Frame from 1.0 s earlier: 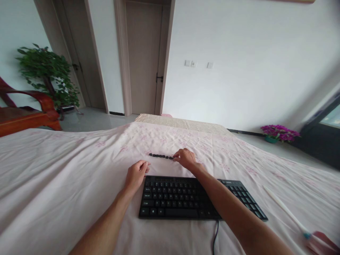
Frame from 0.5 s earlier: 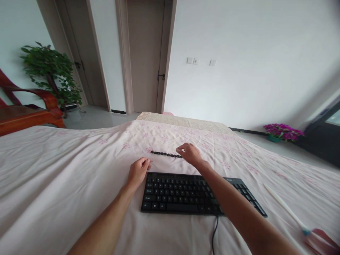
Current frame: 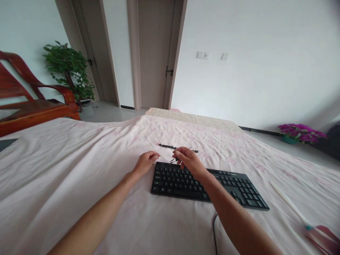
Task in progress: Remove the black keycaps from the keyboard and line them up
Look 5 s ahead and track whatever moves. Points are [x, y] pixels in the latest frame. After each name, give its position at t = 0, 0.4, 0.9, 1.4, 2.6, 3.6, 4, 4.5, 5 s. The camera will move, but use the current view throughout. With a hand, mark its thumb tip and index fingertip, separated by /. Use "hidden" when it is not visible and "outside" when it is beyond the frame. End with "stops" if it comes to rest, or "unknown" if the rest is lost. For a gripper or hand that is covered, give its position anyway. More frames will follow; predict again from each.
wire keycap puller: [176, 158] [165, 158] [160, 152] [161, 155] [173, 154] [186, 165] stops
black keycap: hidden hidden hidden hidden [150, 160] [158, 147] stops
left hand: [158, 157]/[160, 157] [155, 162]/[158, 159] [157, 165]/[156, 168] [158, 168]/[155, 171] [154, 162]/[156, 159] [156, 147]/[158, 146] [156, 149]/[158, 146] stops
right hand: [175, 153]/[173, 154] [165, 154]/[161, 153] [156, 157]/[154, 163] [159, 157]/[157, 163] [175, 151]/[168, 154] [189, 162]/[183, 165] stops

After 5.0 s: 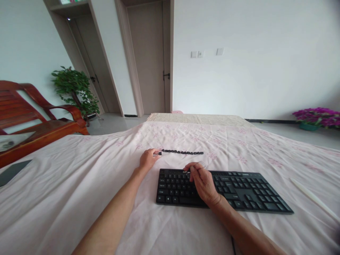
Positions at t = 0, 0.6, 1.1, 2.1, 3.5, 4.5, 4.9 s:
wire keycap puller: [189, 171] [170, 168] [168, 159] [168, 168] hidden [171, 149] [173, 167]
left hand: [159, 156]/[159, 152] [161, 163]/[164, 162] [165, 174]/[164, 177] [164, 172]/[165, 164] [160, 163]/[163, 160] [160, 163]/[162, 166] [166, 171]/[170, 170]
right hand: [192, 167]/[187, 169] [175, 160]/[170, 162] [165, 163]/[163, 171] [172, 163]/[165, 165] [166, 151]/[165, 150] [169, 142]/[166, 151] [172, 160]/[170, 163]

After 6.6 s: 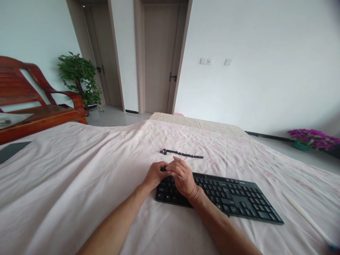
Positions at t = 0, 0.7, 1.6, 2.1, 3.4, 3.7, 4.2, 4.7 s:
black keycap: [163, 169] [166, 163] [169, 153] stops
black keycap: hidden hidden hidden hidden hidden hidden [169, 166] [174, 158]
left hand: [172, 172]/[172, 170] [169, 166]/[165, 154] [164, 163]/[166, 161] [164, 163]/[168, 163] [177, 177]/[177, 177] [177, 176]/[178, 176] [170, 169]/[169, 155] [169, 167]/[167, 155]
right hand: [172, 173]/[166, 171] [176, 156]/[173, 157] [172, 152]/[172, 153] [172, 151]/[171, 153] [178, 166]/[176, 174] [183, 169]/[179, 175] [181, 159]/[176, 157] [176, 157]/[176, 158]

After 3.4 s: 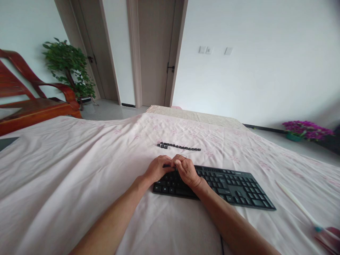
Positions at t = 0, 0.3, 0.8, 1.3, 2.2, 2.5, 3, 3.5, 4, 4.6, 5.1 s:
wire keycap puller: [176, 164] [177, 167] hidden hidden hidden [180, 152] [183, 162] [182, 163] [185, 161] [189, 159] [178, 165]
black keycap: hidden hidden [167, 159] [171, 150] [169, 147] stops
left hand: [174, 169]/[174, 169] [175, 169]/[175, 168] [168, 162]/[166, 148] [166, 160]/[165, 148] [163, 157]/[165, 153] [165, 158]/[168, 156] [172, 167]/[176, 165] [175, 170]/[177, 170] [179, 166]/[179, 170] [177, 170]/[177, 169] [171, 164]/[174, 164]
right hand: [176, 159]/[173, 166] [180, 161]/[176, 167] [179, 152]/[173, 150] [173, 150]/[173, 151] [172, 143]/[173, 146] [178, 143]/[176, 151] [179, 160]/[180, 164] [173, 164]/[175, 167] [178, 165]/[178, 169] [188, 156]/[183, 157] [178, 171]/[176, 166]

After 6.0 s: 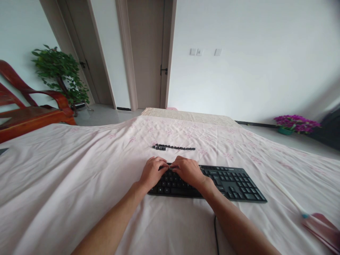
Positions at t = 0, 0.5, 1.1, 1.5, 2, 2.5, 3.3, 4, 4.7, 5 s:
wire keycap puller: [174, 166] [173, 166] [175, 160] [176, 158] [175, 157] hidden hidden [182, 164] [181, 158] [181, 169]
black keycap: hidden [170, 165] [169, 161] [170, 160] [168, 159] [170, 149] stops
left hand: [168, 167]/[170, 168] [171, 171]/[170, 169] [167, 159]/[169, 162] [168, 159]/[170, 160] [167, 159]/[169, 160] [157, 155]/[160, 155] [157, 156]/[161, 157] [166, 162]/[170, 162] [175, 172]/[176, 171] [179, 170]/[177, 171]
right hand: [175, 169]/[171, 167] [173, 167]/[172, 168] [172, 162]/[172, 162] [172, 160]/[171, 161] [171, 160]/[169, 158] [173, 148]/[172, 148] [170, 147]/[169, 148] [182, 160]/[181, 158] [175, 161]/[175, 169] [180, 162]/[178, 169]

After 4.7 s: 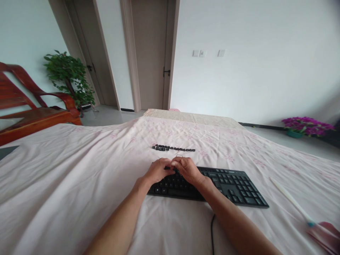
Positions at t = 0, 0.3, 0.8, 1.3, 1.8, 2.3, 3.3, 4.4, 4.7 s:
wire keycap puller: [178, 158] [178, 169] [182, 166] hidden hidden hidden [180, 147] [183, 159] [181, 170]
black keycap: hidden hidden hidden [177, 167] [176, 165] [171, 149] stops
left hand: [173, 172]/[174, 171] [177, 171]/[175, 171] [176, 171]/[177, 169] [164, 156]/[166, 153] [157, 155]/[159, 153] [157, 156]/[159, 154] [158, 156]/[160, 154] [179, 172]/[178, 171] [181, 171]/[179, 172]
right hand: [172, 161]/[172, 169] [178, 163]/[175, 169] [186, 162]/[178, 163] [178, 166]/[179, 167] [178, 164]/[178, 165] [174, 148]/[174, 149] [177, 139]/[174, 149] [176, 161]/[177, 170] [180, 163]/[179, 171]

